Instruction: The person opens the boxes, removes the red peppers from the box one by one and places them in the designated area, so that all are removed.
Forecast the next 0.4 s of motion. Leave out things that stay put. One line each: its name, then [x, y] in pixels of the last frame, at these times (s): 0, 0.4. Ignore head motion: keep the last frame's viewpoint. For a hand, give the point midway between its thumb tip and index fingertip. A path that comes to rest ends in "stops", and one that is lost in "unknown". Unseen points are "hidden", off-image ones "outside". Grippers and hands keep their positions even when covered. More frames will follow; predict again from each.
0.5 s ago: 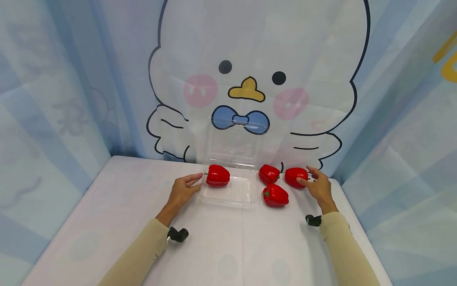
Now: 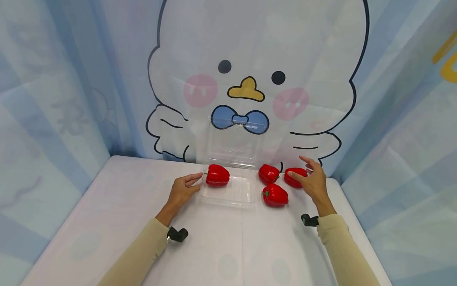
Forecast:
right hand: [297, 164] [279, 161]

